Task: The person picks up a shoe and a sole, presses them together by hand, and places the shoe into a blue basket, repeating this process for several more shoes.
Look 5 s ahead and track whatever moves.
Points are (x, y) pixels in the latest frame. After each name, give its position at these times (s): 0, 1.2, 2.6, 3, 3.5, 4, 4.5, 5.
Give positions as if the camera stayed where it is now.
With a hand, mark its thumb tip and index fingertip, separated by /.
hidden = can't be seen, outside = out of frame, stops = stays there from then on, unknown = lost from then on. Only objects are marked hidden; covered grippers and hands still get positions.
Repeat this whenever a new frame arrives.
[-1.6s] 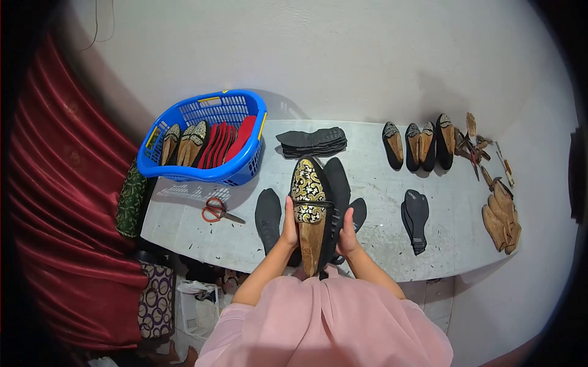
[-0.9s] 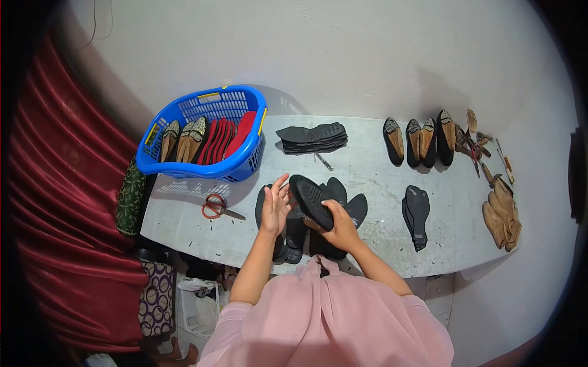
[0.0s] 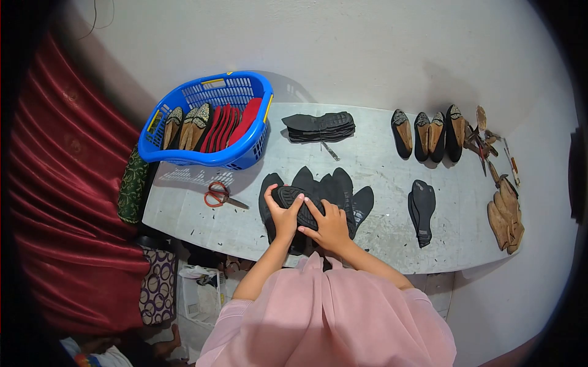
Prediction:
black loafer with gold pattern: (299, 215) (292, 235) (302, 236) (304, 234) (306, 234) (300, 238) (297, 238) (290, 241)
black rubber sole: (300, 204) (294, 224) (297, 225) (300, 225) (301, 224) (298, 228) (298, 229) (291, 232)
left hand: (300, 196)/(278, 185) (262, 216)/(257, 211) (303, 220)/(299, 216) (311, 235)/(306, 213) (310, 238)/(306, 213) (316, 215)/(311, 221) (306, 209)/(291, 213) (288, 211)/(278, 220)
right hand: (301, 231)/(310, 199) (312, 241)/(312, 212) (309, 239)/(311, 211) (321, 240)/(323, 214) (332, 208)/(329, 216) (332, 214)/(332, 223) (322, 209)/(328, 218) (294, 213)/(304, 220)

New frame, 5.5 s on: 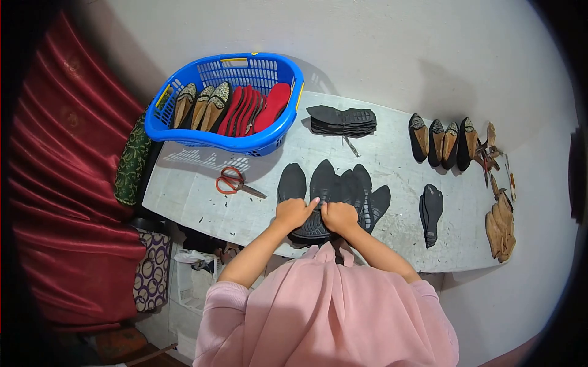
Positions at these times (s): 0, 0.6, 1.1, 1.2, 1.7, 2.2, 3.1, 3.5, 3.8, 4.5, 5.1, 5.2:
black loafer with gold pattern: (314, 234) (315, 238) (313, 231) (312, 228) (318, 228) (322, 224) (325, 225) (325, 225) (324, 227) (316, 230) (314, 239) (316, 237)
left hand: (314, 199)/(299, 214) (291, 203)/(289, 218) (301, 238)/(306, 223) (298, 230)/(306, 220) (319, 235)/(323, 217) (322, 229)/(324, 213) (328, 229)/(326, 217) (329, 230)/(325, 219) (329, 231)/(326, 220) (330, 235)/(327, 225) (310, 204)/(301, 216) (308, 202)/(301, 213)
right hand: (324, 205)/(331, 214) (323, 207)/(330, 215) (323, 202)/(330, 208) (324, 199)/(331, 206) (323, 201)/(328, 204) (334, 225)/(329, 214) (345, 225)/(342, 211) (353, 216)/(358, 203) (362, 202)/(354, 205) (319, 202)/(330, 212) (319, 205)/(329, 214) (316, 212)/(323, 210)

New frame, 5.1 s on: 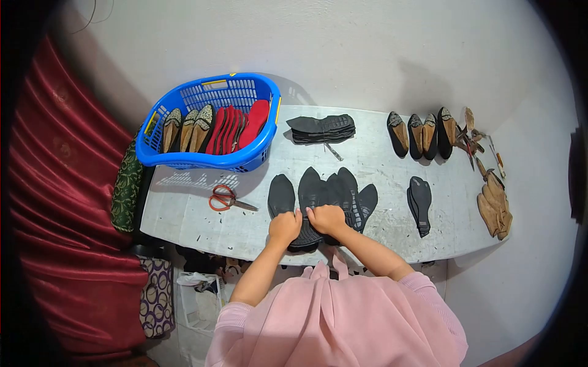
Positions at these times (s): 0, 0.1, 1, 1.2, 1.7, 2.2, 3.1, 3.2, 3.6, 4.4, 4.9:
black loafer with gold pattern: (308, 242) (309, 240) (309, 238) (309, 236) (299, 205) (268, 208) (167, 141) (163, 123) (176, 118) (177, 129) (177, 129)
black rubber sole: (311, 230) (311, 228) (312, 226) (309, 224) (319, 211) (285, 210) hidden hidden hidden hidden hidden
left hand: (299, 209)/(293, 222) (297, 208)/(292, 220) (284, 211)/(283, 218) (272, 216)/(280, 215) (261, 225)/(267, 218) (271, 244)/(261, 213) (164, 158)/(168, 145) (157, 139)/(161, 128) (169, 125)/(173, 121) (159, 156)/(158, 148) (229, 187)/(229, 176)
right hand: (308, 210)/(318, 217) (305, 216)/(312, 214) (325, 231)/(314, 212) (325, 234)/(315, 213) (310, 217)/(303, 209) (280, 221)/(267, 216) (172, 127)/(176, 115) (170, 109)/(174, 102) (178, 100)/(187, 97) (223, 109)/(228, 96) (358, 200)/(361, 193)

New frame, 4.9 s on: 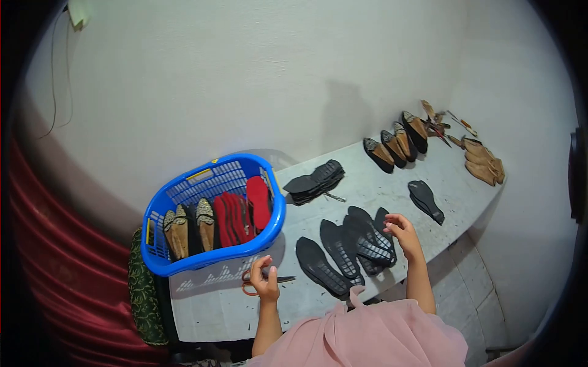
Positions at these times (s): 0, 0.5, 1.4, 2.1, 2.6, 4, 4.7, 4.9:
black loafer with silver pattern: (379, 155) (379, 155) (379, 153) (402, 207) (385, 236) (392, 279) (393, 271) (384, 278)
black rubber sole: (322, 267) (322, 267) (322, 267) (322, 267) (322, 267) (325, 265) (350, 267) (352, 265)
left hand: (273, 268)/(268, 258) (353, 234)/(346, 224) (386, 224)/(376, 215) (378, 219)/(377, 216) (368, 232)/(378, 223) (324, 257)/(306, 247) (325, 262)/(350, 239) (331, 265)/(360, 241)
right hand: (388, 224)/(386, 218) (425, 205)/(422, 200) (383, 164)/(389, 157) (423, 216)/(415, 212) (404, 245)/(390, 231) (394, 293)/(393, 281) (399, 295)/(405, 273) (391, 301)/(403, 274)

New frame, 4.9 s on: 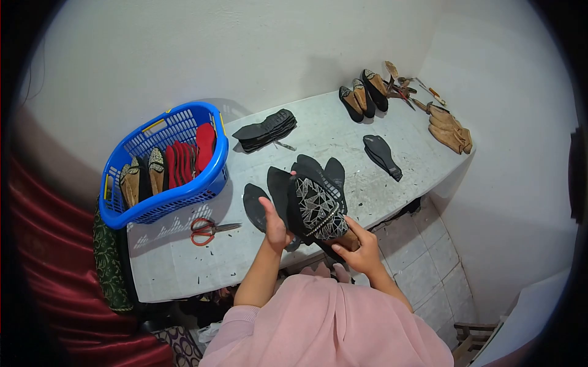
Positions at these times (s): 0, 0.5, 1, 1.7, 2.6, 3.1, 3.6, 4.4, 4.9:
black loafer with silver pattern: (322, 218) (312, 211) (303, 209) (290, 213) (248, 258) (241, 265) (241, 266) (242, 265) (270, 250)
black rubber sole: (284, 200) (283, 201) (291, 219) (284, 222) (246, 245) (238, 252) (238, 254) (240, 253) (270, 239)
left hand: (257, 195)/(292, 173) (266, 192)/(299, 176) (287, 207)/(292, 177) (265, 208)/(273, 175) (228, 266)/(218, 248) (218, 274)/(209, 255) (218, 273)/(209, 257) (215, 270)/(209, 254) (241, 249)/(237, 238)
right hand: (331, 247)/(344, 216) (323, 243)/(337, 210) (322, 236)/(326, 211) (325, 240)/(310, 226) (277, 264)/(262, 238) (267, 266)/(264, 240) (264, 258)/(267, 249) (267, 268)/(266, 247) (300, 253)/(301, 230)

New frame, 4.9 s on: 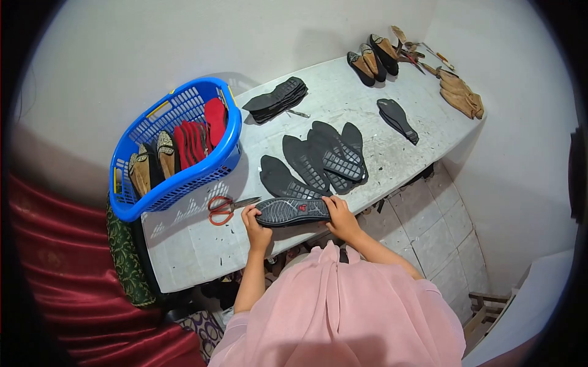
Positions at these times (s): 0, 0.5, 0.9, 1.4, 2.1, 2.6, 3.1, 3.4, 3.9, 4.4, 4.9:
black loafer with silver pattern: (294, 221) (289, 229) (290, 231) (292, 226) (291, 226) (295, 229) (289, 229) (288, 228) (284, 229) (289, 231) (288, 231)
black rubber sole: (293, 210) (288, 217) (290, 219) (292, 214) (290, 216) (293, 218) (289, 218) stops
left hand: (264, 223)/(258, 213) (271, 218)/(254, 209) (273, 220)/(258, 213) (279, 208)/(265, 191) (311, 203)/(305, 206) (293, 197)/(283, 197) (280, 198)/(271, 211) (278, 198)/(270, 211) (268, 202)/(267, 215) stops
right hand: (325, 222)/(325, 197) (321, 228)/(320, 202) (314, 231)/(314, 205) (317, 230)/(315, 206) (321, 200)/(322, 209) (322, 203)/(326, 212) (296, 202)/(304, 209) (291, 202)/(300, 210) (274, 205)/(284, 209) (307, 198)/(320, 203) (296, 220)/(307, 205)

